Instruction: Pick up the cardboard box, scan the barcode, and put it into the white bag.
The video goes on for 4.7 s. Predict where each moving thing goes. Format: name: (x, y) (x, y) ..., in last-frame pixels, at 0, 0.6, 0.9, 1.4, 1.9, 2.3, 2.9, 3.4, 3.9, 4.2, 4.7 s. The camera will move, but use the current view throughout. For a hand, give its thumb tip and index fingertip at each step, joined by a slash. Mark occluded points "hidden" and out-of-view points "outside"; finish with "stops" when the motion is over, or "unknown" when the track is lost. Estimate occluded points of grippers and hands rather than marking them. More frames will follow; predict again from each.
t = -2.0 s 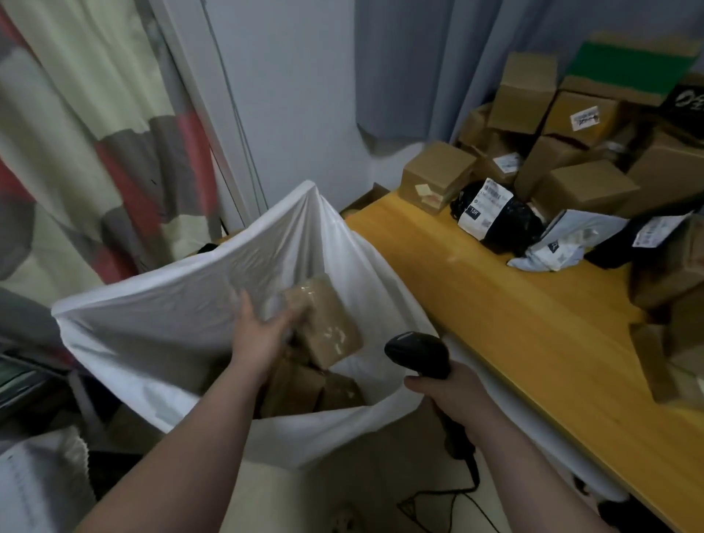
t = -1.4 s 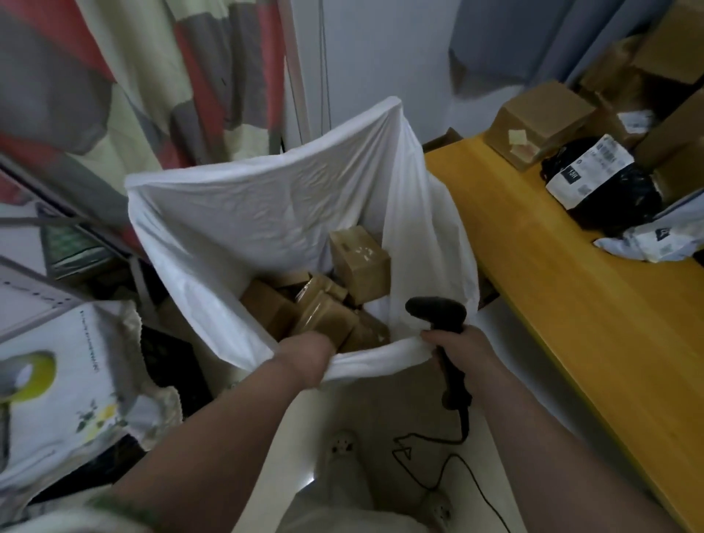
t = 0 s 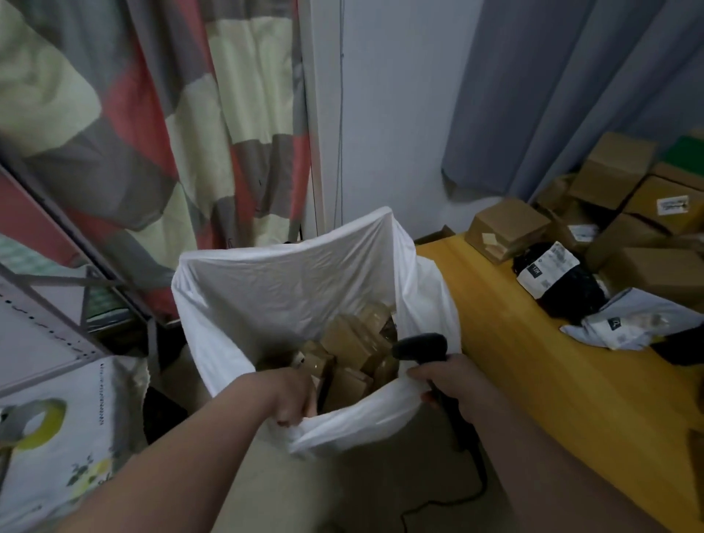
black corded barcode scanner: (438, 379) (612, 410) outside outside outside outside outside outside outside outside outside
large white bag: (313, 330) (363, 306) stops
left hand: (294, 417)/(310, 419) (510, 332)/(521, 326) outside outside outside outside outside outside outside outside outside
right hand: (405, 371)/(415, 372) (573, 379)/(575, 383) outside outside outside outside outside outside outside outside outside

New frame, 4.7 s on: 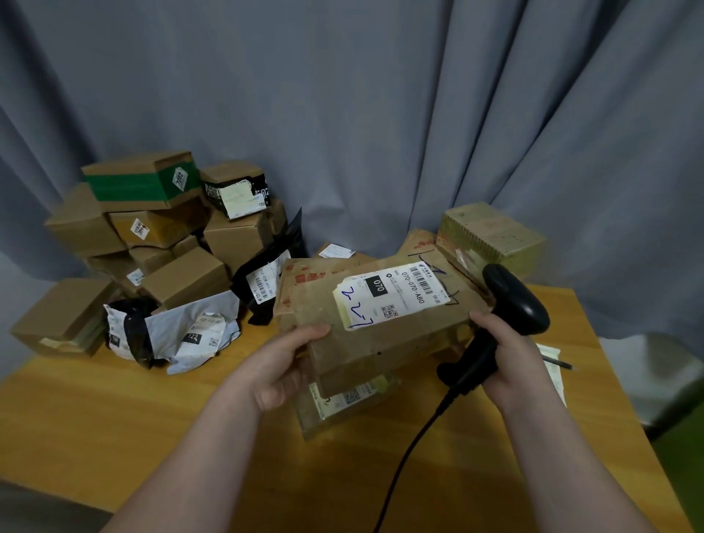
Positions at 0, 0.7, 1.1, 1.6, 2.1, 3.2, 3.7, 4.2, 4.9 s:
black corded barcode scanner: (497, 327) (466, 316) (454, 325) (404, 335) (28, 477) outside (163, 508) (394, 400) (406, 385)
long cardboard box marked 2-2-7: (385, 316) (349, 296) (333, 300) (273, 311) outside outside hidden hidden hidden
flat cardboard box marked 2-3-2: (345, 401) (345, 401) (345, 401) (345, 401) (345, 401) (345, 401) (345, 401) (340, 385) (339, 394)
left hand: (332, 332)/(338, 324) (333, 351)/(304, 326) (317, 359)/(284, 338) (259, 377)/(224, 358) outside outside (62, 483)/(87, 448) (285, 403)/(288, 381) (288, 407)/(282, 402)
right hand: (465, 313)/(470, 300) (447, 284)/(434, 299) (434, 283)/(422, 304) (382, 289)/(371, 317) outside outside (123, 496)/(139, 497) (370, 385)/(374, 390) (379, 374)/(388, 374)

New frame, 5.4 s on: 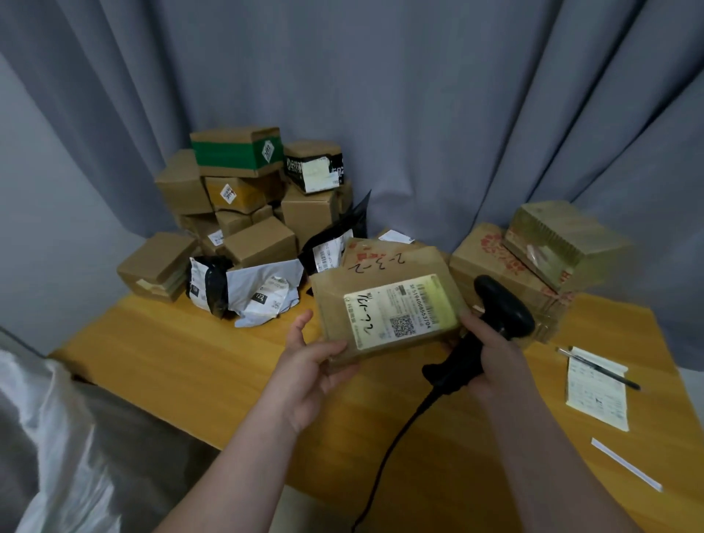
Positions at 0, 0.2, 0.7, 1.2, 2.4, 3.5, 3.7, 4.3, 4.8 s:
black corded barcode scanner: (484, 333) (493, 324) (500, 294) (472, 290) (176, 344) (47, 479) (136, 433) (524, 306) (666, 264)
flat cardboard box marked 2-3-2: (387, 302) (393, 291) (403, 313) (352, 270) (69, 328) outside hidden hidden hidden
left hand: (345, 347)/(320, 308) (358, 351)/(319, 287) (362, 333)/(360, 326) (331, 307)/(320, 296) (17, 381)/(21, 372) outside (49, 400)/(63, 381) (397, 275)/(406, 260) (559, 247)/(556, 224)
right hand: (453, 314)/(457, 315) (451, 301)/(453, 297) (466, 279)/(471, 277) (437, 263)/(437, 264) (124, 322)/(137, 331) (5, 474)/(19, 481) (93, 423)/(118, 422) (493, 280)/(501, 280) (639, 238)/(649, 240)

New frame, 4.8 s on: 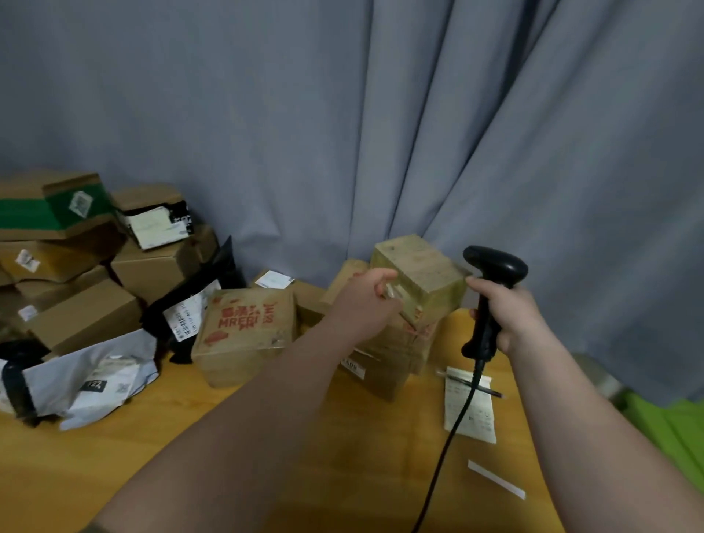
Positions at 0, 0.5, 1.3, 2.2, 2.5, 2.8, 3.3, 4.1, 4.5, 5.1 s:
black corded barcode scanner: (489, 297) (470, 296) (488, 299) (448, 340) (440, 344) (408, 364) (157, 448) outside outside (262, 458)
taped cardboard box marked 2-1-7: (418, 278) (406, 279) (376, 266) (351, 315) (337, 319) (299, 332) (83, 408) outside hidden hidden
left hand: (400, 294)/(398, 269) (420, 320)/(394, 263) (361, 305)/(355, 285) (309, 299)/(318, 294) (292, 298)/(297, 294) (247, 314)/(250, 310) outside/(9, 385) outside outside (116, 419)/(136, 388)
right hand: (466, 275)/(476, 275) (452, 278)/(441, 283) (461, 278)/(465, 275) (408, 340)/(405, 316) (401, 345)/(398, 323) (368, 366)/(362, 347) (103, 462)/(98, 430) outside outside (212, 444)/(232, 428)

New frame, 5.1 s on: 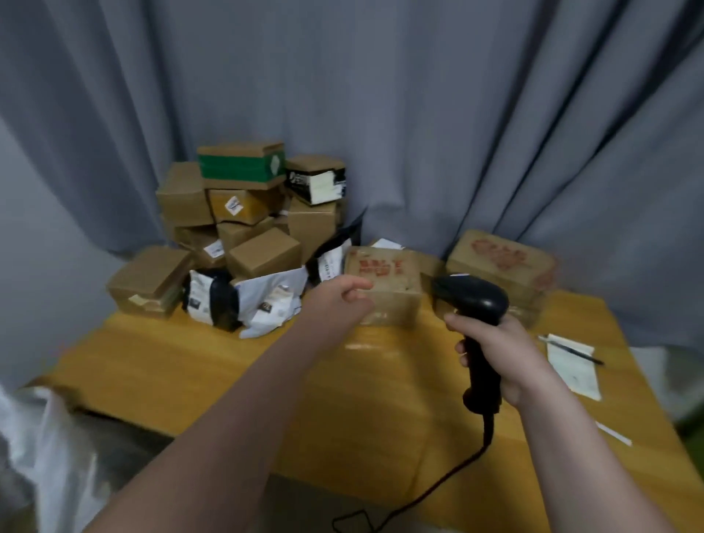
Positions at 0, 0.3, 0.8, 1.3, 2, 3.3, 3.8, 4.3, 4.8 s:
black corded barcode scanner: (476, 332) (588, 300) (584, 294) (594, 308) (600, 298) (579, 286) (549, 319) (565, 306) (575, 298)
cardboard box with red heart print: (503, 271) (503, 271) (510, 266) (502, 294) (504, 281) (485, 288) (460, 299) (466, 296) (476, 287)
left hand: (370, 297)/(371, 283) (476, 271)/(469, 257) (487, 260)/(476, 249) (476, 260)/(455, 261) (467, 253)/(461, 262) (466, 255)/(469, 281) (422, 273)/(413, 272) (417, 282)/(413, 272) (462, 275)/(425, 262)
right hand: (441, 319)/(445, 315) (560, 277)/(564, 275) (566, 271)/(559, 278) (576, 283)/(569, 290) (587, 271)/(573, 277) (550, 281)/(547, 269) (527, 302)/(527, 305) (549, 284)/(543, 288) (553, 279)/(549, 278)

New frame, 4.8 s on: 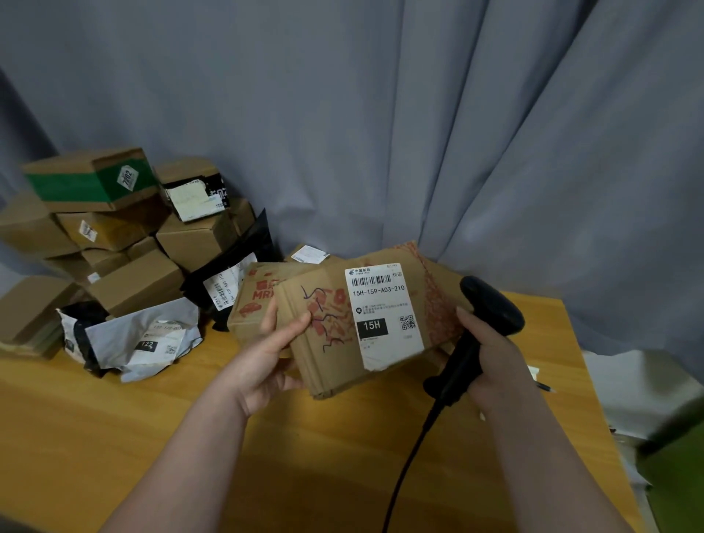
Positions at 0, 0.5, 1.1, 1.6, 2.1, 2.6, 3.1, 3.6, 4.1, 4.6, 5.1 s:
black corded barcode scanner: (475, 336) (459, 329) (263, 387) outside outside outside outside outside outside (264, 441) (404, 360)
cardboard box with red heart print: (368, 319) (332, 317) (64, 389) outside outside hidden hidden outside outside hidden hidden
left hand: (320, 318)/(297, 294) (301, 327)/(278, 295) (120, 384)/(95, 338) outside outside outside outside outside outside (146, 406)/(162, 367) (302, 339)/(303, 324)
right hand: (448, 313)/(448, 308) (430, 306)/(431, 300) (215, 384)/(226, 370) outside outside outside outside outside outside (221, 418)/(245, 403) (376, 333)/(393, 329)

